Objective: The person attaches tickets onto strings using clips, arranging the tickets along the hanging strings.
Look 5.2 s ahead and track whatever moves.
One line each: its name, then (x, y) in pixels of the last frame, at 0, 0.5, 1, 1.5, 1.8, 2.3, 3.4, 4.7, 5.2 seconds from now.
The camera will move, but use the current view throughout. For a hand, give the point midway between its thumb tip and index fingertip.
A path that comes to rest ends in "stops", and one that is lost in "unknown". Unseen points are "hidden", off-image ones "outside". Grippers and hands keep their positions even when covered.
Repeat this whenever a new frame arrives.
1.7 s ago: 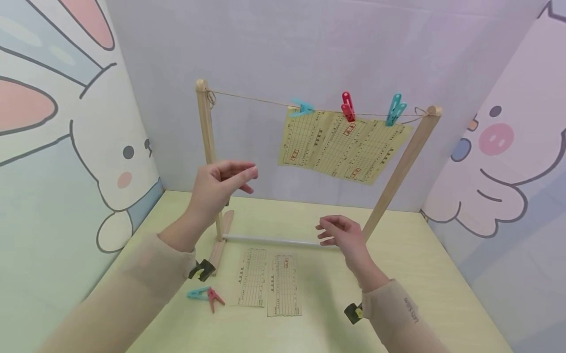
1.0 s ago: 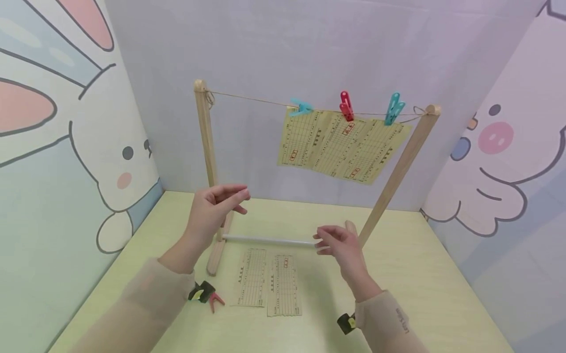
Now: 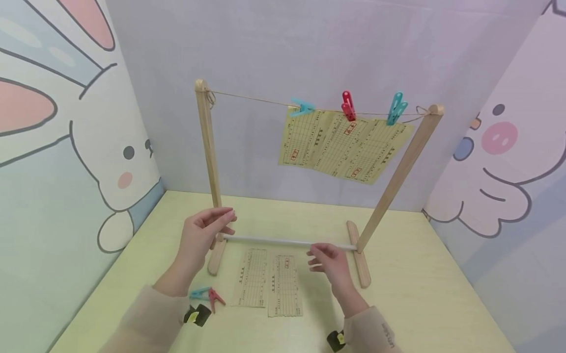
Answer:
red plastic clip: (215, 298) (215, 298) (215, 298) (215, 298) (215, 298) (215, 298) (216, 296) (219, 285) (222, 284)
left hand: (230, 213) (224, 228) (219, 245) (213, 262) (215, 273) (217, 288) (219, 307) (222, 287) (221, 278)
right hand: (312, 251) (308, 258) (304, 267) (301, 275) (299, 278) (299, 281) (301, 284) stops

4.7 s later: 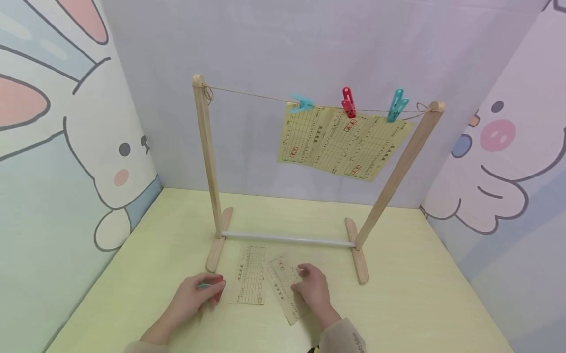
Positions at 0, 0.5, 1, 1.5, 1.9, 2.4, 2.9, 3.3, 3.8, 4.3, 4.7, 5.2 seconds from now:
red plastic clip: (218, 283) (221, 283) (226, 272) (226, 257) (226, 244) (230, 233) (232, 224) (236, 214) (236, 204) (240, 190) (243, 178) (246, 165)
yellow paper ticket with red stamp: (287, 287) (287, 287) (288, 286) (286, 275) (284, 268) (284, 260) (284, 251) (284, 243) (283, 232) (280, 224) (280, 214) (282, 198)
left hand: (221, 285) (220, 276) (220, 268) (218, 251) (219, 239) (223, 228) (225, 218) (228, 209) (228, 199) (232, 184) (234, 171) (238, 156)
right hand: (296, 281) (297, 284) (298, 279) (298, 271) (296, 264) (296, 260) (298, 253) (296, 246) (295, 236) (293, 227) (294, 215) (294, 198)

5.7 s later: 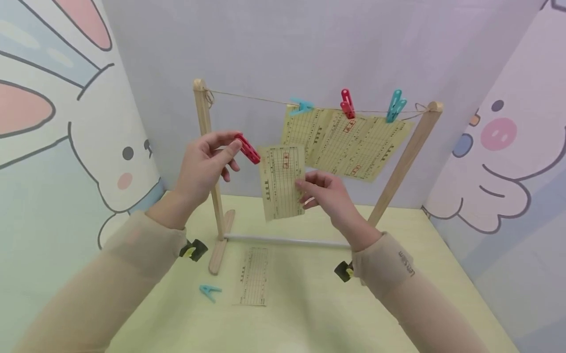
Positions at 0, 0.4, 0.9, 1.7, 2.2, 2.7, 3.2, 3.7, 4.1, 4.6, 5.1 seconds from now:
red plastic clip: (249, 149) (252, 134) (258, 117) (258, 89) (263, 88) (268, 94) (273, 97) stops
yellow paper ticket with red stamp: (282, 182) (283, 170) (275, 161) (267, 144) (269, 138) (269, 138) (273, 140) (275, 141) (275, 143) (269, 141) (259, 134)
left hand: (240, 139) (244, 123) (249, 103) (253, 73) (257, 70) (263, 77) (271, 80) (271, 81) (270, 81) (267, 79) (260, 81)
right hand: (296, 183) (297, 170) (290, 161) (280, 146) (282, 144) (283, 144) (287, 142) (287, 142) (288, 143) (289, 145) (295, 154)

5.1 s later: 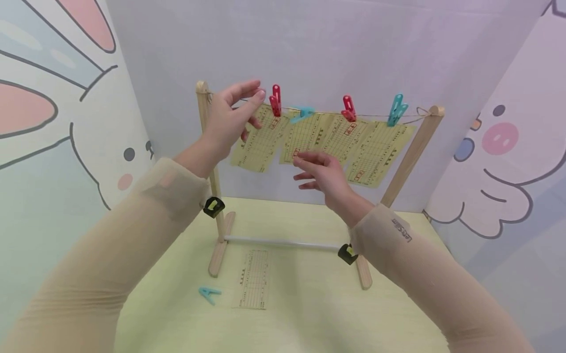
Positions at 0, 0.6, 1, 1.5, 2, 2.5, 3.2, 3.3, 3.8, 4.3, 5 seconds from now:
left hand: (262, 84) (251, 99) (250, 112) (247, 127) (244, 142) (242, 152) (236, 169) (236, 172) (235, 185) (231, 198) (222, 216)
right hand: (296, 157) (301, 170) (298, 178) (297, 190) (295, 199) (290, 208) (286, 221) (285, 223) (282, 229) (280, 235) (278, 246)

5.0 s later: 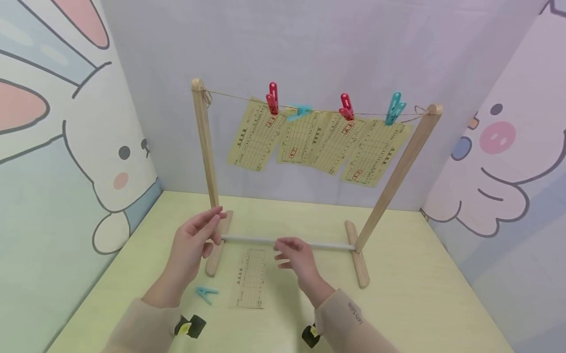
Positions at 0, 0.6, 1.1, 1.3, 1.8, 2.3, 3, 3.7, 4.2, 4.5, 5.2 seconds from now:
light blue plastic clip: (205, 293) (205, 293) (205, 293) (205, 293) (205, 293) (205, 293) (205, 291) (207, 291) (212, 287) (216, 285) (208, 292)
left hand: (219, 215) (209, 242) (206, 252) (205, 257) (209, 271) (210, 283) (209, 299) (212, 295) (215, 292) (214, 289) (211, 279)
right hand: (276, 245) (273, 256) (272, 261) (270, 264) (266, 270) (261, 276) (262, 280) (264, 280) (265, 281) stops

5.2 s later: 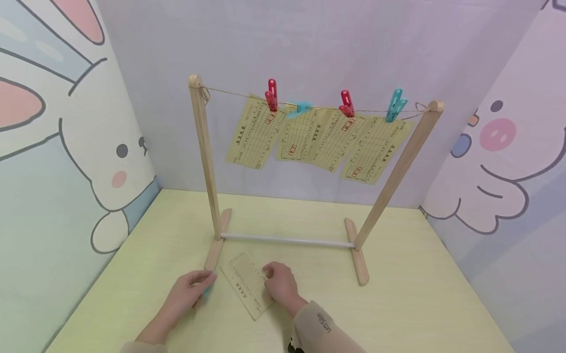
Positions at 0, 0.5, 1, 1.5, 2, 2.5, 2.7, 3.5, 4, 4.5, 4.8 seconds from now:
light blue plastic clip: (207, 291) (212, 279) (213, 267) (213, 249) (213, 229) (213, 209) (212, 197) (214, 148) (213, 113) (216, 87) (218, 80)
yellow paper ticket: (248, 284) (248, 285) (244, 280) (242, 265) (244, 251) (242, 228) (242, 217) (239, 181) (239, 157) (235, 140) (235, 135)
left hand: (210, 277) (210, 270) (208, 259) (207, 244) (206, 225) (204, 204) (203, 192) (207, 139) (204, 100) (206, 72) (209, 67)
right hand: (265, 282) (262, 284) (259, 278) (260, 268) (260, 254) (259, 234) (259, 223) (254, 189) (256, 166) (250, 149) (251, 146)

